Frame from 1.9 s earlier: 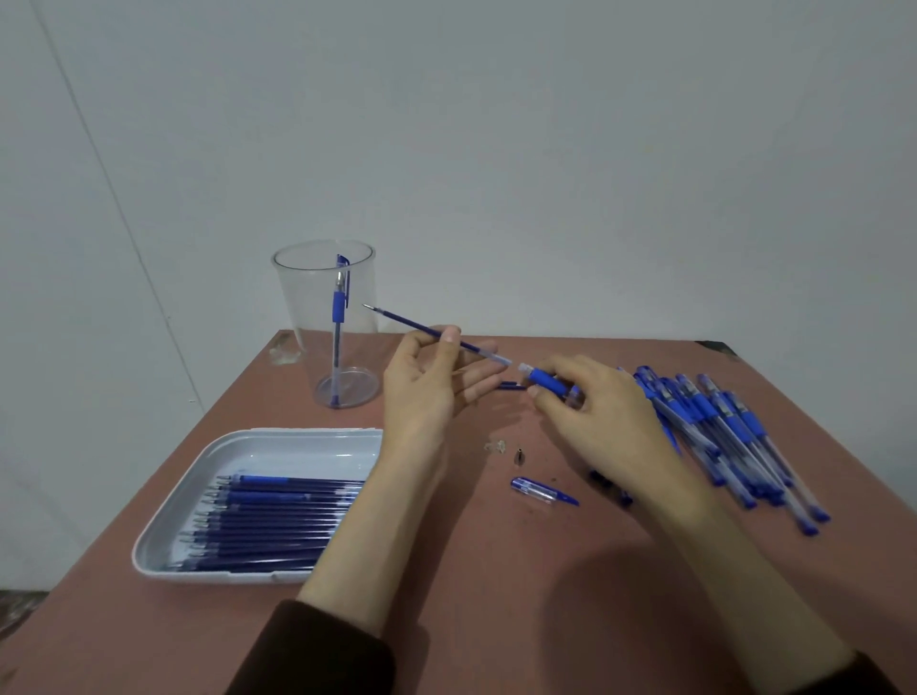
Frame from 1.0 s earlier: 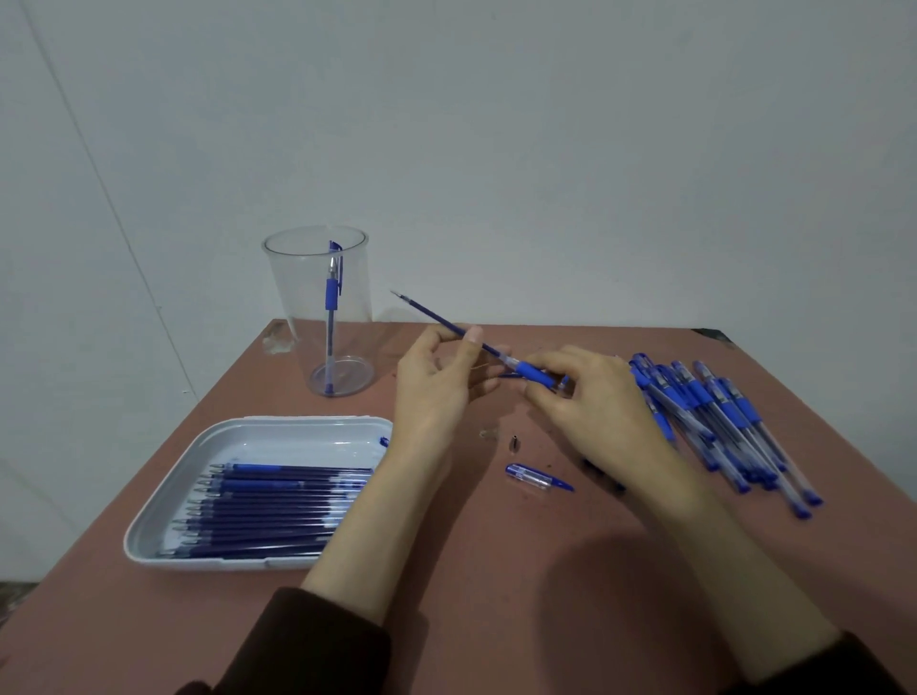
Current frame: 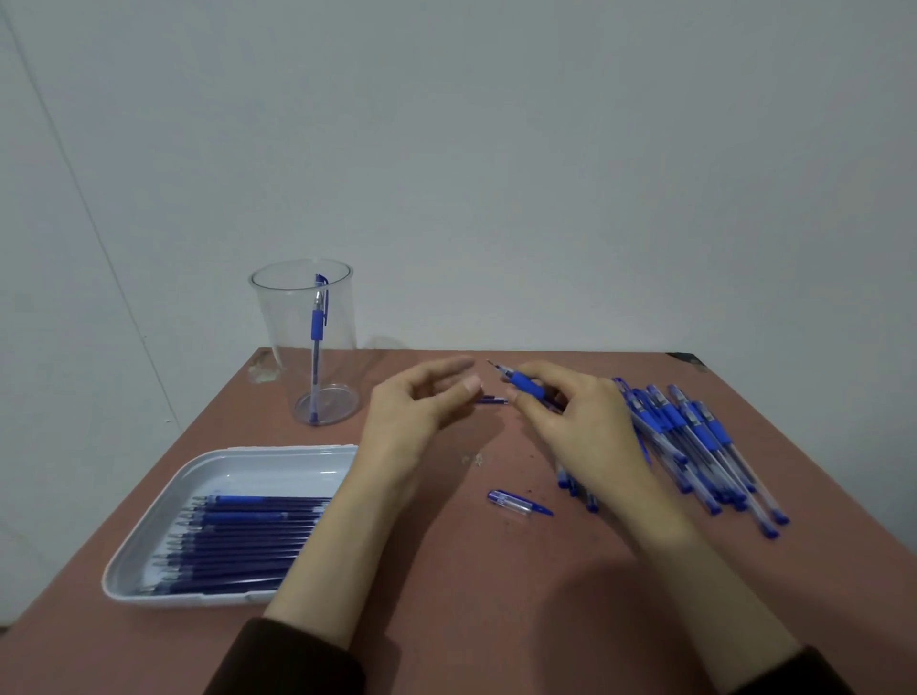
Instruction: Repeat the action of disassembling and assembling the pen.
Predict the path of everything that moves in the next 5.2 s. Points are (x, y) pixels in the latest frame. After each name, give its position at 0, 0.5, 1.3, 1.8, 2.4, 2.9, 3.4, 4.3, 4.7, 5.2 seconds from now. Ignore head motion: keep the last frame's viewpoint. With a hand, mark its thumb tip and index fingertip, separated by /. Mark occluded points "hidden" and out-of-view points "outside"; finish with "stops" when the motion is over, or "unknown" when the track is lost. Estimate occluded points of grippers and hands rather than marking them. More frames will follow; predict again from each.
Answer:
clear pen with blue grip: (552, 401) (545, 412) (520, 421) (481, 422) (484, 435) (483, 434) (481, 434) (462, 404) (456, 406) (497, 417)
silver pen tip cone: (474, 378) (480, 378) (485, 333) (520, 344) (530, 364) (530, 368) (528, 371) (493, 349) (483, 345) (538, 373)
clear pen cap with blue clip: (517, 503) (517, 503) (517, 503) (517, 503) (517, 503) (517, 503) (517, 503) (517, 503) (496, 483) (570, 341)
left hand: (479, 387)/(479, 363) (477, 377)/(471, 352) (497, 360)/(512, 363) (504, 367)/(524, 372) (519, 380)/(535, 393) (518, 381)/(532, 388) (519, 383)/(530, 390) (486, 369)/(489, 378) (482, 363)/(483, 374) (523, 398)/(528, 393)
right hand: (508, 390)/(500, 382) (499, 400)/(490, 397) (480, 398)/(485, 393) (529, 338)/(509, 337) (528, 354)/(517, 366) (524, 359)/(515, 363) (527, 361)/(519, 360) (491, 416)/(501, 424) (496, 480)/(478, 479) (577, 337)/(579, 327)

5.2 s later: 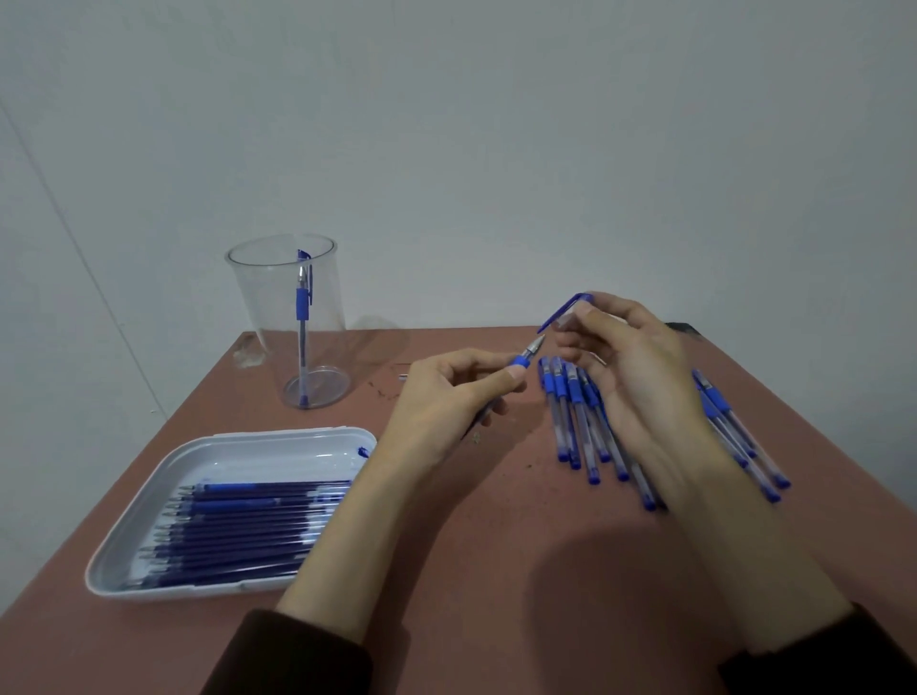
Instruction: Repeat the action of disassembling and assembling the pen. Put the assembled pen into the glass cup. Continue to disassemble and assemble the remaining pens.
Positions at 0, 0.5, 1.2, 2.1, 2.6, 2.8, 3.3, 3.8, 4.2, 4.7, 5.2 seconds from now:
clear pen with blue grip: (494, 393) (497, 376) (482, 360) (294, 332) stops
clear pen cap with blue clip: (567, 311) (529, 332) (502, 322) (279, 279) (288, 269) stops
clear pen with blue grip: hidden hidden hidden hidden hidden hidden hidden (588, 388) (542, 368) (549, 379) (568, 366)
clear pen cap with blue clip: hidden hidden hidden hidden hidden hidden hidden (571, 336) (476, 341) (478, 353) (503, 478)
left hand: (521, 371)/(526, 366) (520, 364)/(495, 323) (498, 353)/(480, 332) (316, 305)/(214, 221) (316, 304)/(217, 225) (282, 287)/(208, 215) (474, 380)/(488, 357) (481, 378)/(497, 355) (459, 333)/(466, 308) (466, 345)/(469, 327) (504, 439)/(516, 445)
right hand: (575, 306)/(577, 296) (533, 326)/(533, 313) (492, 332)/(503, 299) (279, 252)/(265, 254) (277, 228)/(257, 232) (298, 230)/(280, 219) (573, 369)/(585, 377) (571, 357)/(604, 361) (482, 349)/(470, 341) (476, 356)/(470, 340) (531, 348)/(523, 336)

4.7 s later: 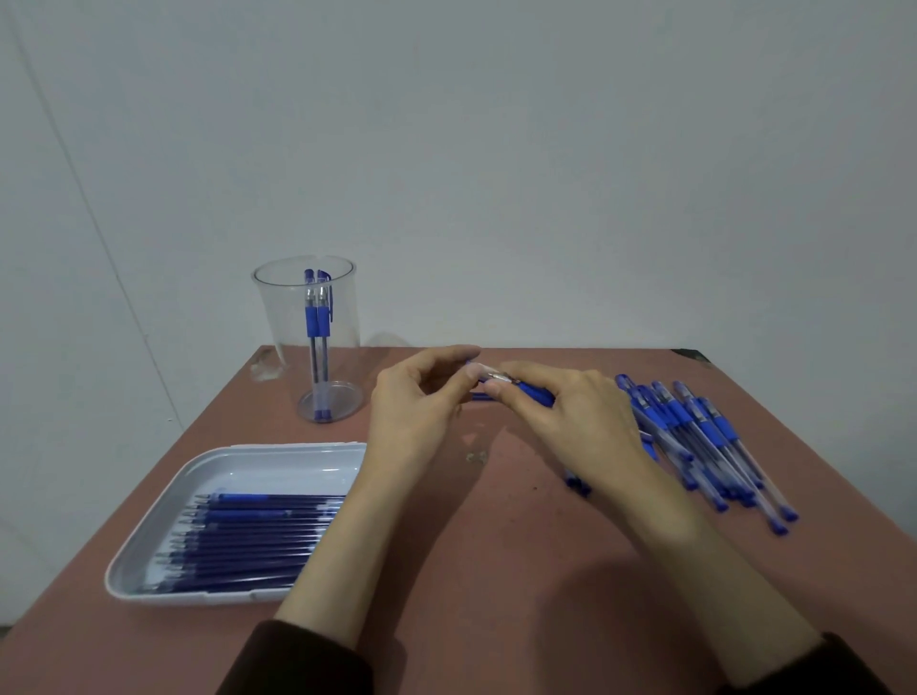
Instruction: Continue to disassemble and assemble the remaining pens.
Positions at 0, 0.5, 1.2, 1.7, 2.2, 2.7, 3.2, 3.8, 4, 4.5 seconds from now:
clear pen with blue grip: (556, 403) (575, 390) (523, 420) (517, 414) (535, 410) (533, 410) (553, 398) (550, 403) (538, 397) (532, 411)
clear pen cap with blue clip: (487, 375) (509, 499) stops
silver pen tip cone: hidden (520, 348) (479, 350) (465, 356) (489, 341) (425, 345) (484, 456) stops
blue ink refill: hidden hidden hidden hidden hidden (479, 369) (509, 350) (504, 355) (482, 366) (467, 374)
left hand: (476, 367)/(480, 350) (511, 460)/(522, 466) (485, 354)/(508, 341) (478, 351)/(479, 358) (472, 356)/(459, 324) (439, 341)/(431, 328) (486, 458)/(505, 450) (498, 444)/(503, 428) (496, 376)/(509, 376) (449, 349)/(444, 341)
right hand: (486, 378)/(480, 362) (539, 371)/(532, 359) (501, 377)/(473, 405) (483, 378)/(463, 388) (505, 362)/(486, 371) (498, 380)/(498, 388) (524, 360)/(521, 365) (519, 366)/(518, 372) (500, 377)/(493, 380) (490, 388)/(487, 392)

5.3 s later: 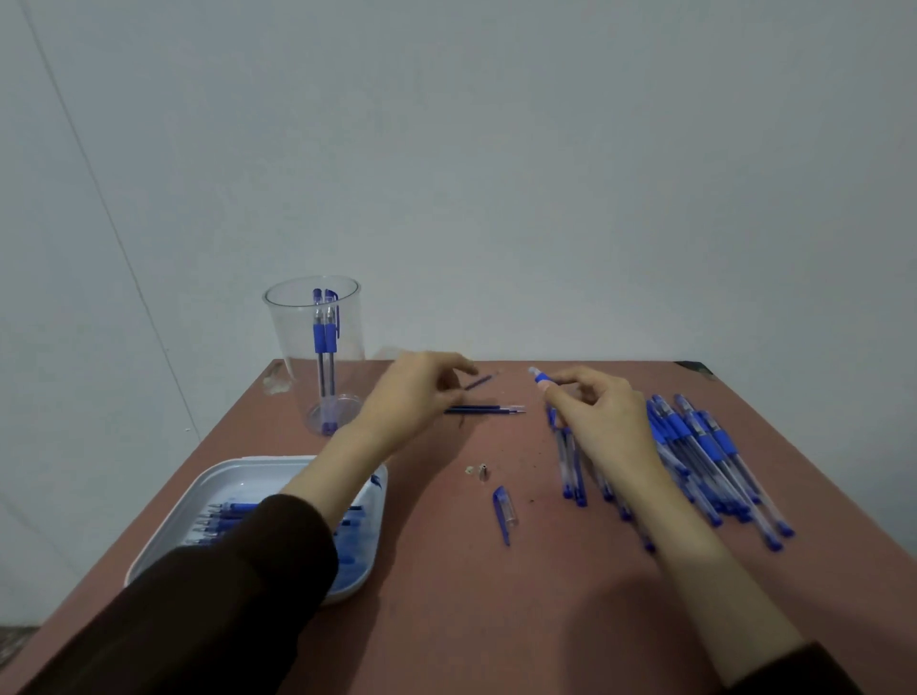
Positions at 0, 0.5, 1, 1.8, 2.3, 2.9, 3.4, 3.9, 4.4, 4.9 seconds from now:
clear pen with blue grip: (570, 404) (557, 411) (464, 466) (512, 427) (565, 413) (557, 420) (533, 431) (542, 413) (544, 417) (532, 419)
silver pen tip cone: (483, 471) (483, 471) (483, 471) (483, 471) (483, 471) (483, 471) (483, 471) (481, 446) (479, 419) (457, 375)
blue ink refill: (456, 391) (478, 407) (455, 416) stops
blue ink refill: hidden hidden hidden (382, 420) (449, 404) (453, 410) (467, 405) (529, 338) (517, 346) (478, 379)
left hand: (469, 393)/(476, 376) (482, 404)/(484, 390) (325, 466)/(334, 465) (363, 425)/(387, 416) (440, 405)/(453, 394) (445, 408)/(458, 395) (458, 394)/(463, 372) (482, 430)/(504, 418) (480, 422)/(494, 406) (463, 380)/(458, 350)
right hand: (537, 374)/(534, 386) (524, 378)/(522, 390) (430, 465)/(413, 451) (484, 427)/(470, 418) (527, 406)/(512, 397) (521, 418)/(506, 407) (497, 422)/(482, 408) (535, 377)/(525, 362) (530, 381)/(517, 369) (498, 399)/(487, 388)

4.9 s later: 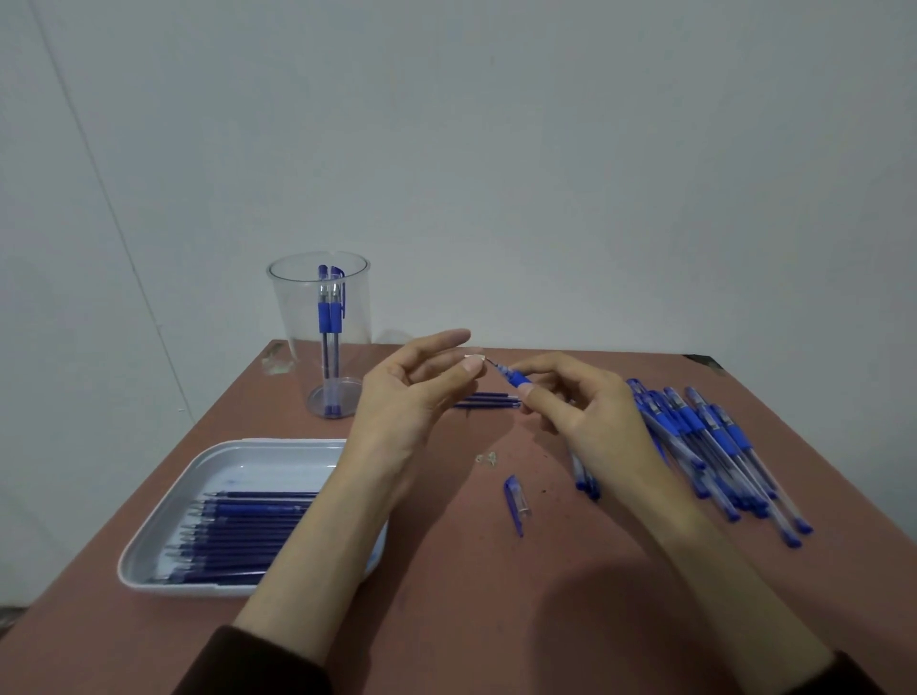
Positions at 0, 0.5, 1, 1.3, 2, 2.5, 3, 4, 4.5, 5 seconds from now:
clear pen with blue grip: (550, 407) (543, 411) (509, 400) (499, 400) (509, 401) (516, 404) (513, 407) (474, 388) (486, 399) (497, 410)
clear pen cap with blue clip: (516, 503) (516, 503) (516, 503) (516, 503) (516, 503) (516, 503) (516, 503) (516, 503) (582, 367) (557, 366)
silver pen tip cone: (474, 358) (487, 364) (537, 321) (545, 330) (565, 344) (565, 356) (563, 359) (517, 336) (535, 351) hidden
left hand: (479, 364)/(475, 333) (490, 371)/(480, 327) (526, 387)/(533, 355) (517, 400)/(529, 374) (520, 404)/(535, 381) (527, 409)/(541, 388) (524, 413)/(537, 392) (488, 393)/(493, 369) (500, 404)/(508, 379) (510, 421)/(520, 394)
right hand: (514, 385)/(505, 373) (509, 388)/(502, 381) (527, 357)/(505, 359) (556, 343)/(534, 330) (559, 345)/(541, 347) (561, 345)/(552, 362) (557, 350)/(541, 361) (481, 443)/(507, 451) (589, 367)/(571, 336) (558, 363)/(544, 329)

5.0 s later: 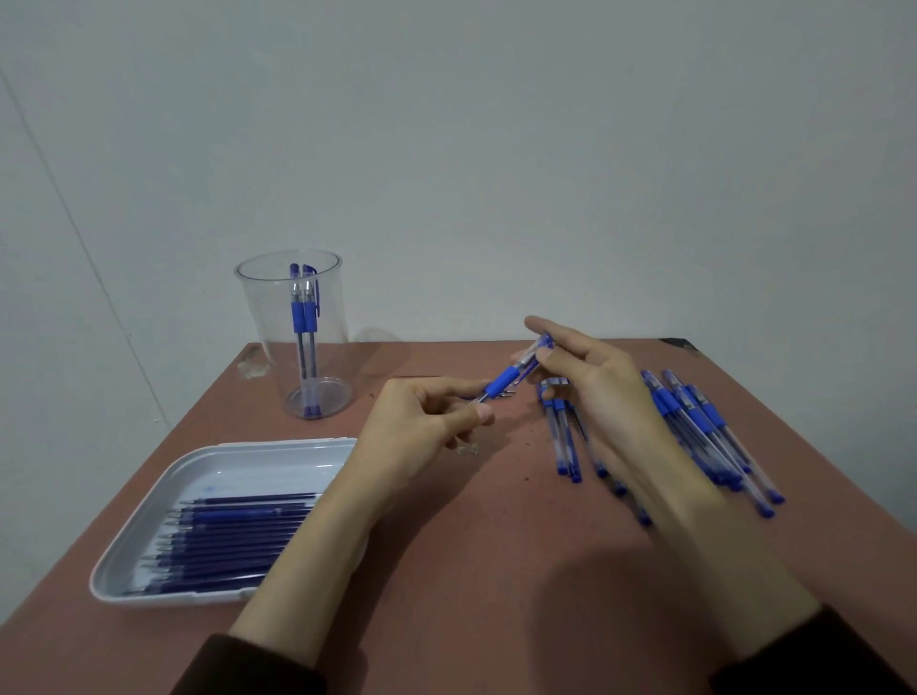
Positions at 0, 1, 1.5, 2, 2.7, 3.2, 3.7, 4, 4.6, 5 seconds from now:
clear pen with blue grip: (477, 401) (478, 399) (407, 207) (316, 314) (320, 337) stops
clear pen cap with blue clip: (533, 354) (524, 359) (464, 152) (291, 245) (298, 279) (307, 279) stops
left hand: (489, 410)/(498, 384) (486, 406)/(492, 384) (287, 280)/(234, 240) (324, 325)/(231, 258) (323, 325)/(233, 257) (329, 322)/(211, 258) (478, 393)/(484, 369) (477, 399)/(489, 378) stops
right hand: (535, 351)/(519, 318) (521, 359)/(507, 323) (451, 161)/(452, 120) (296, 247)/(286, 223) (303, 260)/(294, 250) (333, 236)/(310, 232) (560, 374)/(549, 374) (613, 381)/(615, 383) (611, 380)/(625, 386) (549, 393)/(572, 392)

